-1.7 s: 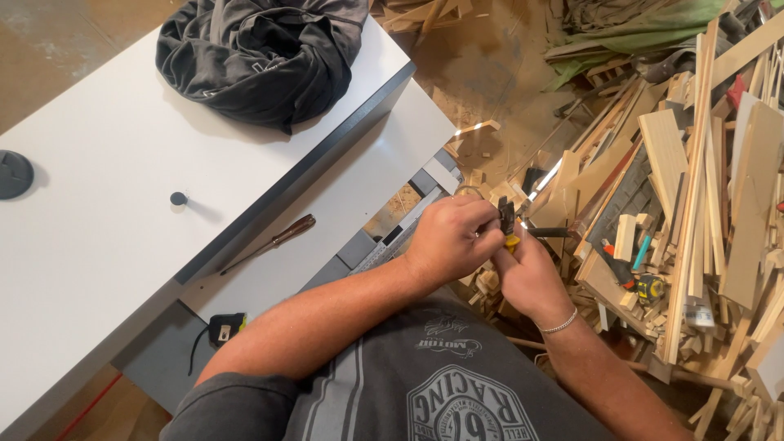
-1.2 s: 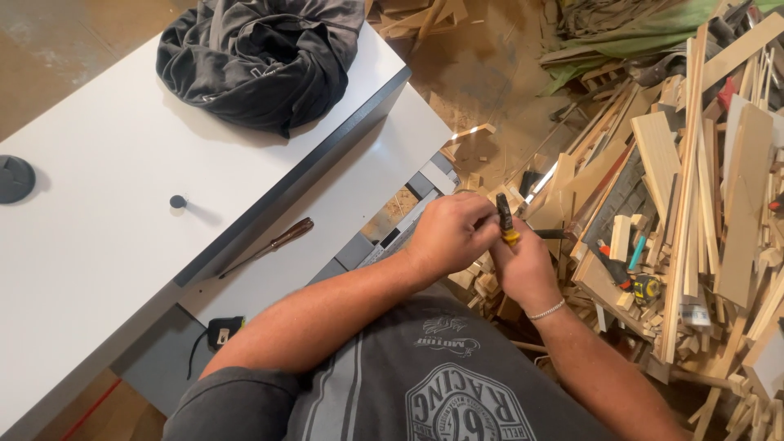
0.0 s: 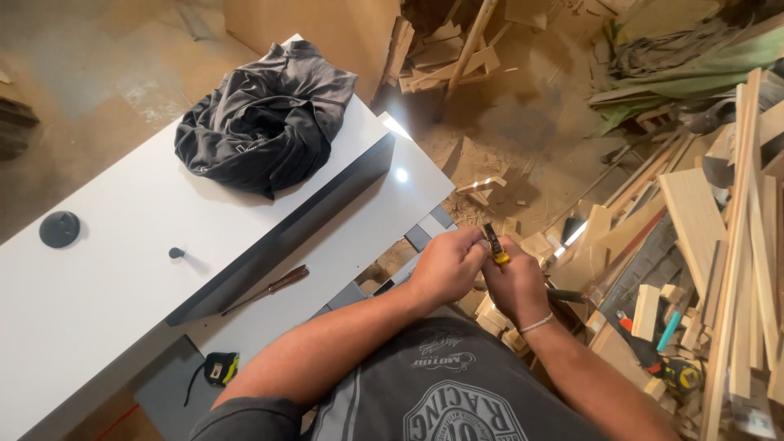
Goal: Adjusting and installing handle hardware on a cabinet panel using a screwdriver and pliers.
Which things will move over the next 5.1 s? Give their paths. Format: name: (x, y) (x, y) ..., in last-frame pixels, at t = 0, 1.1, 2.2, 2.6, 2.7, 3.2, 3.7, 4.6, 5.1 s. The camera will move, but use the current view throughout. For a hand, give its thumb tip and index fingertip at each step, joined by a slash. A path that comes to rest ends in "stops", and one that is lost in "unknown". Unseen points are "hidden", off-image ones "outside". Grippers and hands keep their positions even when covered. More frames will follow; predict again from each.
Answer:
yellow-handled pliers: (497, 250) (489, 220) (503, 216) (505, 218) (503, 219) (499, 220) (499, 224) (499, 226) (430, 286)
small metal screw: hidden (481, 216) (491, 215) (495, 214) (493, 215) (490, 218) (480, 227) (458, 244) (390, 291)
left hand: (479, 245)/(483, 256) (475, 217)/(482, 231) (494, 217)/(491, 228) (489, 218)/(494, 237) (486, 219)/(492, 235) (483, 221)/(489, 234) (486, 225)/(489, 237) (452, 245)/(455, 240) (386, 292)/(387, 290)
right hand: (476, 251)/(485, 258) (472, 224)/(475, 240) (491, 219)/(496, 240) (487, 220)/(485, 232) (486, 223)/(486, 233) (487, 228)/(492, 240) (487, 231)/(489, 241) (484, 241)/(471, 233) (390, 288)/(387, 285)

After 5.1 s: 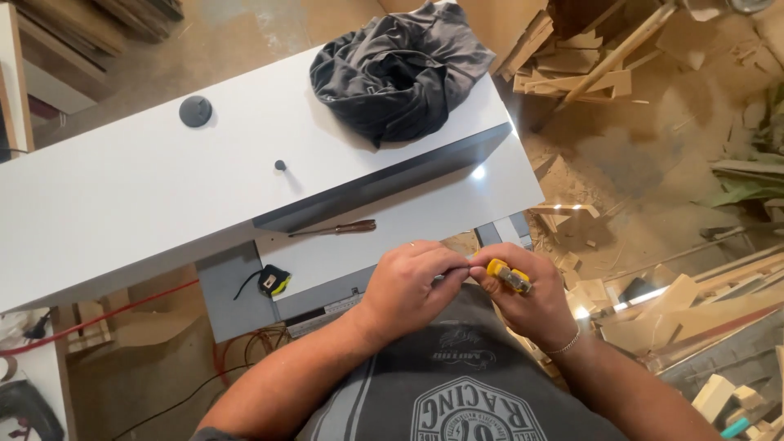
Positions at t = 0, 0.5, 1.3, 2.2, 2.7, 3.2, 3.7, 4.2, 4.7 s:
yellow-handled pliers: (511, 278) (423, 279) (390, 286) (397, 290) (402, 293) (422, 273) (415, 288) stops
small metal screw: (469, 267) (398, 275) (378, 289) (384, 295) stops
left hand: (465, 267)/(467, 265) (388, 278)/(388, 286) (368, 292)/(367, 301) (375, 296)/(377, 303) (377, 299)/(377, 305) (378, 291)/(387, 304) (377, 287)/(383, 306) (379, 294)/(378, 304) (378, 297)/(375, 305)
right hand: (469, 265)/(468, 261) (423, 272)/(423, 256) (437, 267)/(422, 242) (448, 268)/(431, 241) (450, 271)/(437, 255) (437, 267)/(438, 256) (451, 285)/(435, 252) (457, 284)/(441, 255) (469, 283)/(445, 252)

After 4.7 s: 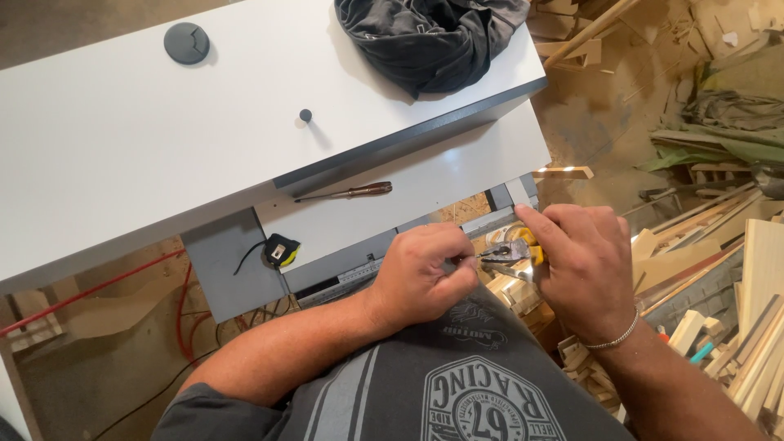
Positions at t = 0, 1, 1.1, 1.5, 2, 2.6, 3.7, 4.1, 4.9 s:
yellow-handled pliers: (518, 251) (509, 251) (491, 262) (432, 226) (324, 236) hidden (353, 235) stops
small metal screw: (479, 256) (471, 259) (453, 267) (302, 286) (306, 292) hidden (480, 215) (464, 239) (465, 259)
small black knob handle: (306, 116) (306, 116) (306, 116) (306, 116) (306, 116) (306, 116) (413, 195) (444, 238) (450, 258)
left hand: (473, 260)/(468, 269) (456, 268)/(453, 274) (443, 272)/(437, 280) (302, 292)/(312, 298) (291, 294)/(296, 282) (358, 247)/(353, 245) (413, 202)/(415, 185) (446, 244)/(449, 225) (449, 264)/(451, 248)
right hand: (545, 243)/(524, 211) (543, 239)/(505, 223) (516, 255)/(489, 241) (446, 241)/(431, 221) (351, 246)/(331, 230) (370, 237)/(363, 244) (482, 218)/(480, 215) (471, 242)/(470, 240) (469, 263)/(464, 260)

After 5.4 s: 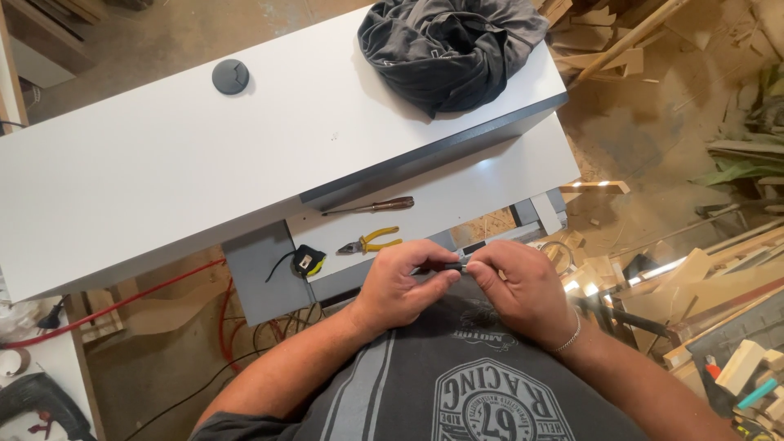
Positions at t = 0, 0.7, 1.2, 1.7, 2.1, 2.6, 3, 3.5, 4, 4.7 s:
left hand: (456, 273)/(458, 257) (457, 270)/(458, 256) (452, 272)/(453, 257) (462, 275)/(464, 262) (454, 258)/(452, 277) (466, 275)/(463, 262) (451, 266)/(453, 264) (448, 269)/(443, 254) (443, 269)/(443, 257) (448, 265)/(458, 262)
right hand: (469, 262)/(462, 269) (472, 246)/(480, 287) (466, 263)/(458, 263) (472, 262)/(465, 278) (472, 273)/(468, 273) (479, 261)/(470, 269) (468, 262)/(462, 265) (464, 255)/(455, 261) (456, 264)/(449, 259) (462, 271)/(457, 272)

